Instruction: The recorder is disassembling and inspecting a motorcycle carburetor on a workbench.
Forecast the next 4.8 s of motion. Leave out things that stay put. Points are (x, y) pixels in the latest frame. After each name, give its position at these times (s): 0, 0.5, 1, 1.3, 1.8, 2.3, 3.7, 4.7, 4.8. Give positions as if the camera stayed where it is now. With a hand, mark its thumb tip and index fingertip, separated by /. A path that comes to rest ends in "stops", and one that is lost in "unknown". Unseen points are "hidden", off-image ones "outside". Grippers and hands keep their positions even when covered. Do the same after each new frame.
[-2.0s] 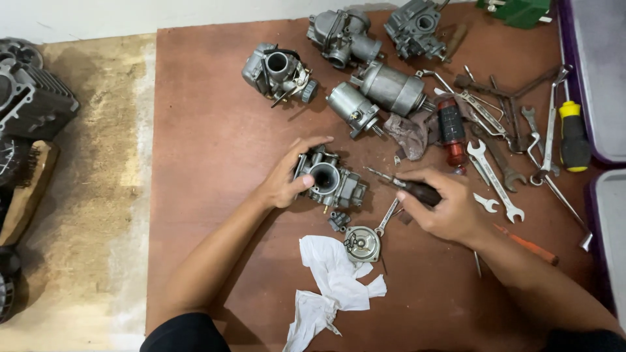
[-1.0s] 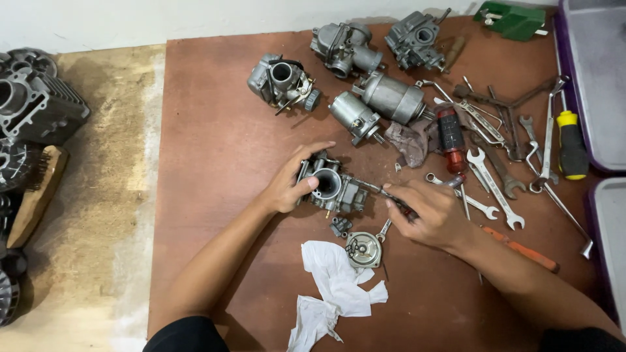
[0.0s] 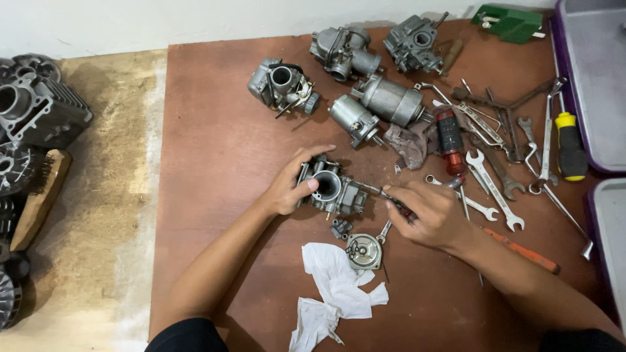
dark brown-handled screwdriver: (387, 197) (390, 193) (393, 198) (391, 202) (386, 204) (384, 187) (356, 166) stops
left hand: (318, 188)/(329, 148) (314, 186)/(330, 148) (320, 187)/(329, 151) (319, 190)/(329, 153) (319, 189)/(330, 153) (308, 183)/(331, 147) (318, 184)/(329, 140) (319, 175)/(335, 149) (315, 173)/(336, 148)
right hand: (389, 199)/(388, 192) (395, 202)/(386, 191) (390, 201)/(383, 190) (388, 202)/(383, 197) (386, 203)/(382, 200) (387, 191)/(387, 180) (364, 212)/(361, 175) (345, 208)/(339, 184) (348, 208)/(341, 182)

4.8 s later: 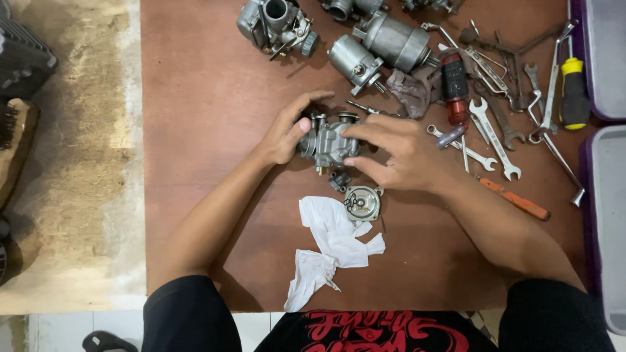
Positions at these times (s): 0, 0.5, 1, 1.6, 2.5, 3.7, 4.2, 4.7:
grey metal carburetor body: (330, 143) (343, 134) (342, 136) (338, 141) (330, 143) (337, 141) stops
left hand: (310, 123)/(331, 94) (304, 125)/(329, 97) (302, 131)/(329, 100) (310, 129)/(334, 110) (308, 125)/(331, 102) (312, 121)/(330, 123) stops
right hand: (351, 162)/(343, 133) (380, 146)/(378, 120) (375, 145)/(375, 118) (374, 137)/(370, 118) (370, 133)/(365, 128) (383, 147)/(378, 142) (386, 211)/(388, 212) (378, 211)/(380, 219)

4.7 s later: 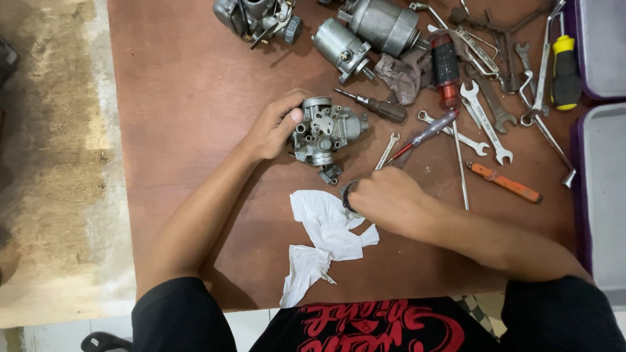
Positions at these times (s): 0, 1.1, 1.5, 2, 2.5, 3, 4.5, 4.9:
left hand: (302, 108)/(317, 114) (300, 112)/(320, 111) (302, 114)/(320, 113) (301, 117)/(319, 114) (302, 119)/(319, 117) (302, 118)/(319, 115) (305, 131)/(321, 118) (306, 133)/(321, 119)
right hand: (370, 198)/(373, 207) (386, 206)/(388, 204) (381, 201)/(382, 202) (347, 160)/(344, 159) (346, 149)/(341, 148) (363, 157)/(354, 158) (353, 155)/(350, 156) (346, 151)/(345, 153)

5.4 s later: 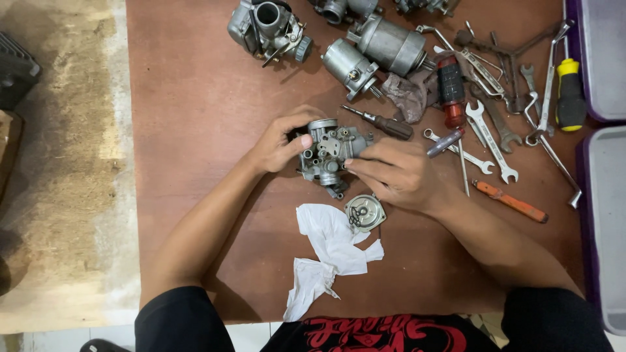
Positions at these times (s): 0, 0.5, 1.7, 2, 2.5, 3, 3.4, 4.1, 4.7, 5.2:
clear-handled tester screwdriver with red cap: (437, 148) (437, 148) (437, 148) (437, 148) (424, 161) (443, 152) (441, 148) (442, 94) (400, 138) (392, 152)
right hand: (353, 165)/(350, 167) (359, 162)/(350, 164) (368, 164)/(352, 169) (387, 160)/(364, 154) (431, 165)/(430, 156) (428, 154)/(419, 143) (448, 128)/(430, 116) (419, 123)/(504, 27) (391, 151)/(428, 108) (384, 157)/(428, 121)

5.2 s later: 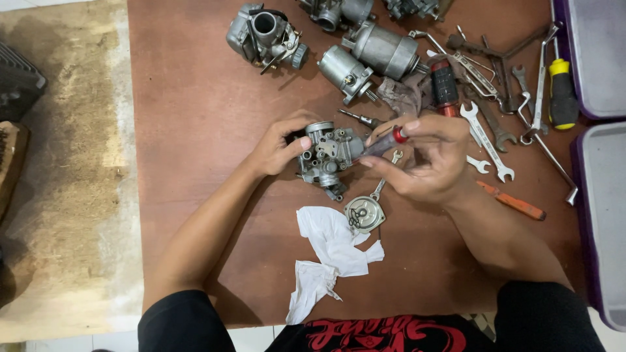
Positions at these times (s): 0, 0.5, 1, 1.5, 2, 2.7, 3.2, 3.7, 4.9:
clear-handled tester screwdriver with red cap: (379, 148) (371, 152) (365, 158) (362, 164) (363, 165) (366, 164) (365, 167) (369, 163) (368, 168)
right hand: (375, 156)/(415, 119) (363, 160)/(402, 133) (364, 162)/(379, 144) (364, 168)/(365, 159) (361, 168)/(364, 153) (374, 163)/(369, 151) (364, 177)/(366, 154) (388, 159)/(369, 141) (393, 164)/(368, 158)

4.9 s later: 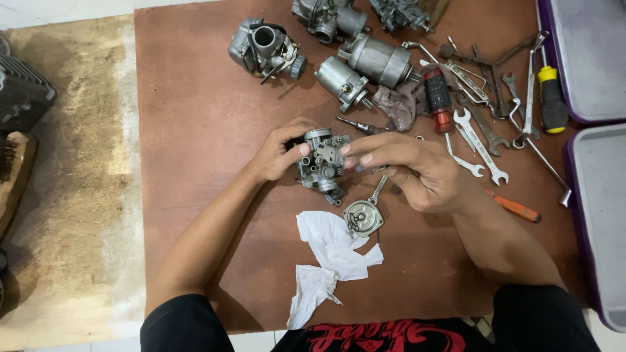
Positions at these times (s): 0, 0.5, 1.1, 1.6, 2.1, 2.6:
right hand: (387, 165)/(364, 160) (379, 156)/(361, 168) (370, 166)/(364, 152) (379, 157)/(360, 143) (383, 151)/(362, 146) (380, 156)/(360, 149)

